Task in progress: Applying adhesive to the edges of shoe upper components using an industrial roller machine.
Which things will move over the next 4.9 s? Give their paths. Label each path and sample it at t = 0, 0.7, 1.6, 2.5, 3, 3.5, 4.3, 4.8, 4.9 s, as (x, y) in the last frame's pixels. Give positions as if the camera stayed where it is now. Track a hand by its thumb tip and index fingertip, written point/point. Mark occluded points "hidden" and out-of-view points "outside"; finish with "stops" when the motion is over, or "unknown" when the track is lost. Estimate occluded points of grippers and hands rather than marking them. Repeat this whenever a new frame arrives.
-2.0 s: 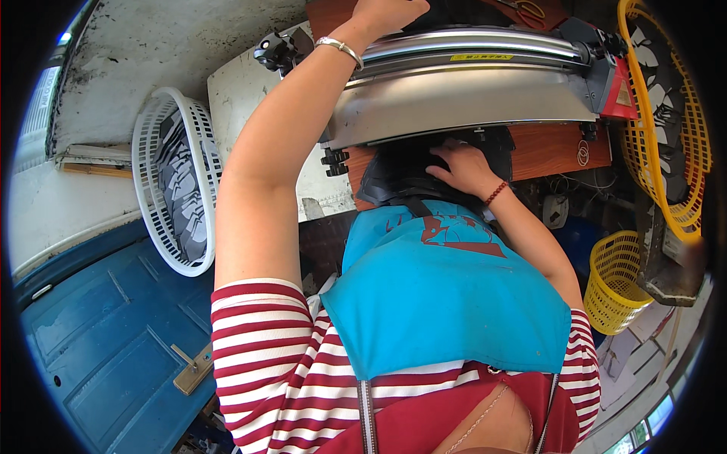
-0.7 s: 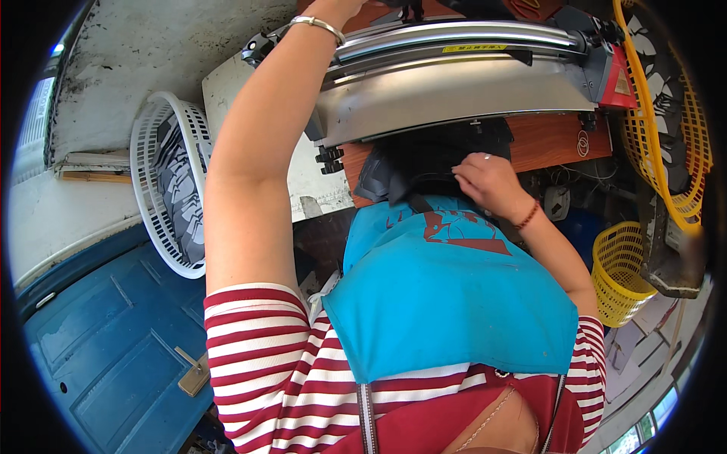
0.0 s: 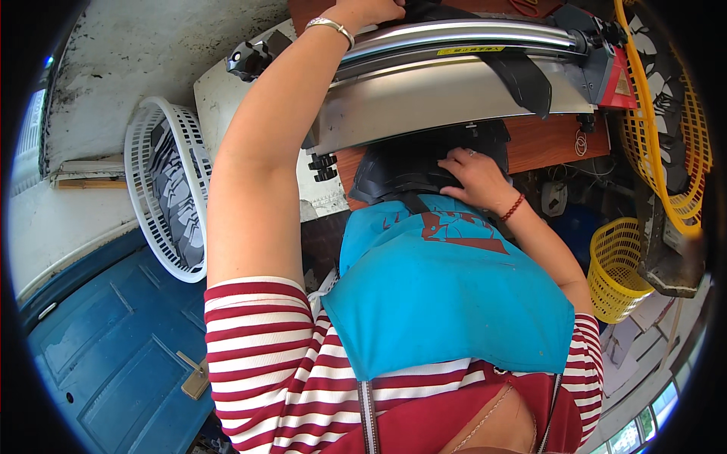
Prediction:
bunch of black and grey shoe upper pieces: (407, 7) outside (395, 4) outside outside (393, 1) (89, 110) (163, 160) (163, 160)
curved black shoe upper piece: hidden hidden (440, 151) (521, 62) hidden hidden hidden hidden hidden
curved black shoe upper piece: hidden hidden hidden (435, 155) (454, 80) (520, 59) hidden hidden hidden
left hand: (398, 10)/(392, 9) (398, 11)/(395, 13) outside outside (403, 6)/(409, 9) outside (61, 151)/(54, 151) (184, 94)/(169, 78) (189, 54)/(177, 36)
right hand: (444, 184)/(445, 168) (481, 110)/(480, 100) (461, 163)/(458, 154) (460, 163)/(457, 153) (503, 118)/(499, 101) (444, 181)/(438, 160) (441, 163)/(436, 156) (466, 186)/(457, 179) (487, 182)/(475, 173)

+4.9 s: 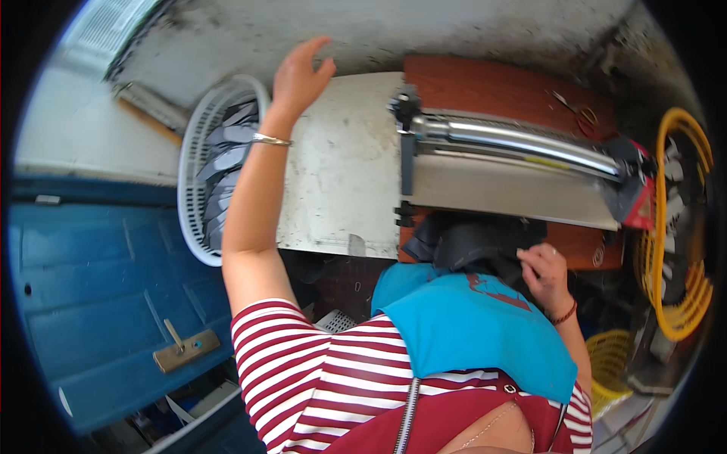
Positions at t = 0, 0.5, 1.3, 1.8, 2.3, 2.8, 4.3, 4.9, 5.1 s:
curved black shoe upper piece: (477, 242) (558, 188) hidden hidden hidden hidden hidden hidden hidden
curved black shoe upper piece: hidden hidden (504, 207) (563, 184) hidden hidden hidden hidden hidden
curved black shoe upper piece: hidden hidden hidden hidden (468, 250) (559, 183) hidden hidden hidden
curved black shoe upper piece: hidden hidden hidden hidden hidden hidden (528, 213) (580, 180) (580, 180)
left hand: (328, 62)/(324, 39) (510, 112)/(502, 118) (503, 92)/(524, 87) (499, 90)/(498, 81) (495, 45)/(517, 32) (494, 111)/(494, 107) (500, 72)/(517, 65) (509, 93)/(497, 89) (503, 70)/(492, 55)
right hand: (525, 265)/(520, 256) (515, 227)/(515, 216) (546, 245)/(548, 236) (471, 248)/(474, 236) (503, 259)/(501, 248) (484, 247)/(487, 234) (544, 256)/(542, 241) (479, 271)/(481, 250) (477, 269)/(480, 250)

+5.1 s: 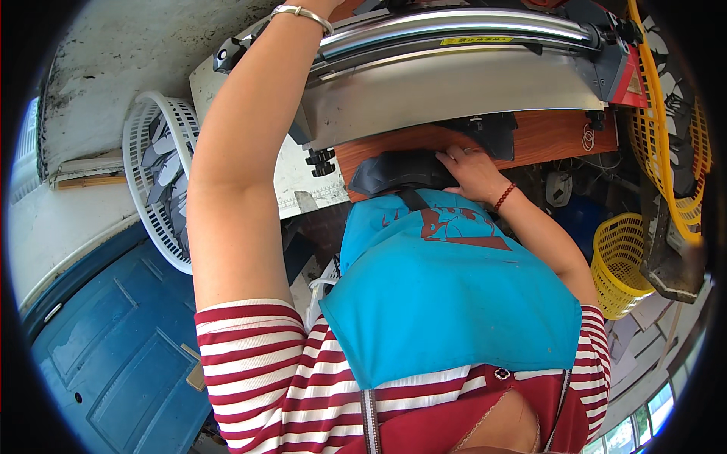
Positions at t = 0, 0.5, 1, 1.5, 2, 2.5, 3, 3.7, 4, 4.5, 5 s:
bunch of black and grey shoe upper pieces: outside (427, 1) outside outside outside (413, 2) (401, 5) (403, 5) (404, 5) (405, 6) outside
curved black shoe upper piece: (415, 167) (462, 90) (529, 70) hidden hidden hidden hidden hidden hidden hidden hidden
curved black shoe upper piece: hidden (407, 164) (407, 164) (411, 168) (498, 68) (532, 48) hidden hidden hidden hidden hidden
curved black shoe upper piece: hidden hidden hidden hidden (421, 171) (400, 173) (430, 135) (526, 58) hidden hidden hidden
curved black shoe upper piece: hidden hidden hidden hidden hidden hidden (407, 171) (407, 171) (403, 162) (470, 88) (536, 69)
curved black shoe upper piece: hidden hidden hidden hidden hidden hidden hidden hidden hidden (425, 160) (409, 162)
left hand: outside (401, 3)/(402, 8) outside outside (416, 5)/(394, 12) outside outside outside outside (394, 4)/(408, 6) outside
right hand: (446, 184)/(443, 162) (525, 146)/(521, 131) (428, 181)/(427, 167) (439, 178)/(437, 172) (487, 108)/(482, 91) (428, 189)/(419, 165) (499, 168)/(489, 154) (427, 193)/(418, 167) (434, 186)/(426, 165) (533, 148)/(526, 130) (438, 184)/(426, 164)

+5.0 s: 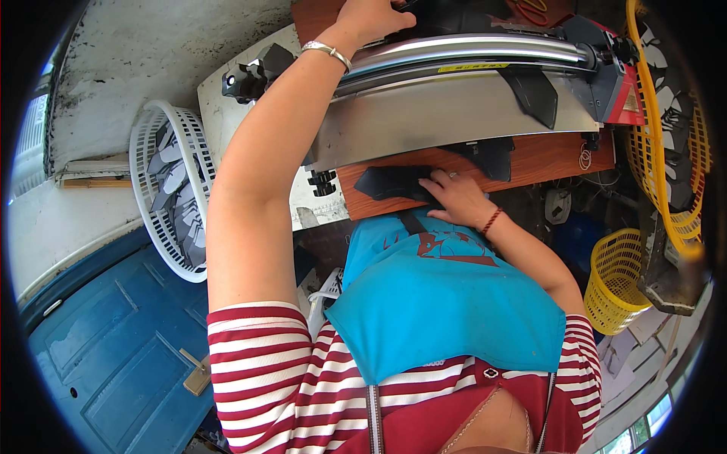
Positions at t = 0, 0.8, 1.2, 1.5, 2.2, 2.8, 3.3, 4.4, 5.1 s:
bunch of black and grey shoe upper pieces: (415, 11) (426, 14) (420, 7) (385, 5) (88, 170) (167, 159) stops
curved black shoe upper piece: (407, 183) (462, 87) (529, 81) hidden hidden hidden hidden hidden hidden
curved black shoe upper piece: hidden hidden hidden hidden (407, 158) (402, 165) (456, 112) (414, 6) hidden
curved black shoe upper piece: hidden hidden hidden hidden hidden hidden (431, 178) (460, 113) hidden
curved black shoe upper piece: hidden hidden hidden hidden hidden hidden (459, 171) (459, 171) (460, 145)
left hand: (404, 19)/(390, 15) (413, 30)/(404, 33) (396, 8)/outside outside (70, 210)/(64, 211) (200, 172)/(190, 159) (402, 21)/(397, 18) (398, 26)/(397, 24) outside
right hand: (434, 204)/(423, 184) (506, 124)/(496, 101) (479, 161)/(483, 140) (469, 166)/(473, 143) (436, 166)/(432, 144) (435, 170)/(430, 165) (515, 158)/(513, 151) (513, 153)/(508, 139) (448, 149)/(442, 136)

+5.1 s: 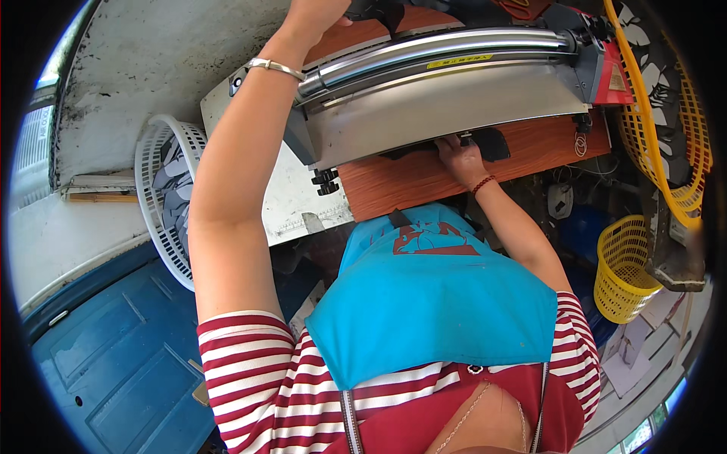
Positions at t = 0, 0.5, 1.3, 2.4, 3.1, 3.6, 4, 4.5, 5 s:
small bunch of black and grey shoe upper pieces: (373, 11) (374, 6) outside (156, 173) hidden hidden hidden hidden hidden
curved black shoe upper piece: (454, 141) (446, 108) hidden hidden hidden hidden hidden hidden hidden
left hand: outside (389, 31)/(398, 32) outside (187, 151)/(181, 144) unknown
right hand: (444, 148)/(437, 136) (497, 147)/(496, 136) (504, 193)/(503, 187) (457, 195)/(455, 190) (662, 157)/(661, 151) unknown

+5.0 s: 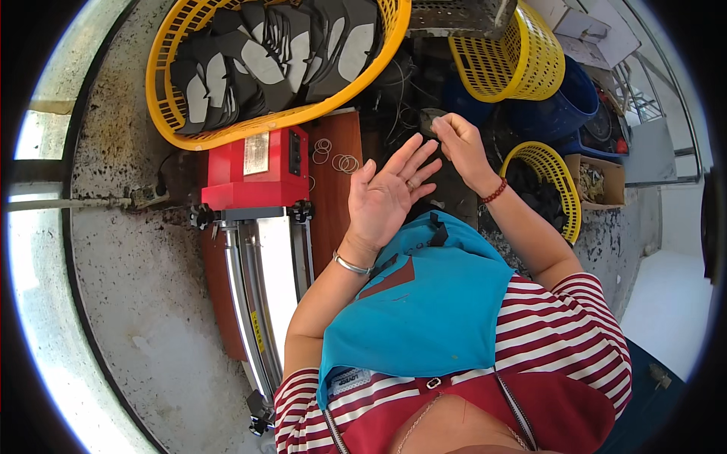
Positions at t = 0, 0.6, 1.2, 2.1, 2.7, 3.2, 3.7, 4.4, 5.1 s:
left hand: (368, 157)/(419, 136) (367, 158)/(406, 127) (365, 156)/(405, 127) (391, 177)/(389, 117) (371, 167)/(375, 111) (344, 160)/(369, 109) (348, 147)/(378, 105) (258, 32)/(249, 29) (232, 83)/(207, 95)
right hand: (435, 119)/(431, 136) (423, 136)/(413, 142) (432, 117)/(426, 124) (417, 132)/(420, 147) (394, 164)/(394, 149) (428, 122)/(427, 140) (415, 126)/(401, 123) (443, 128)/(436, 124) outside

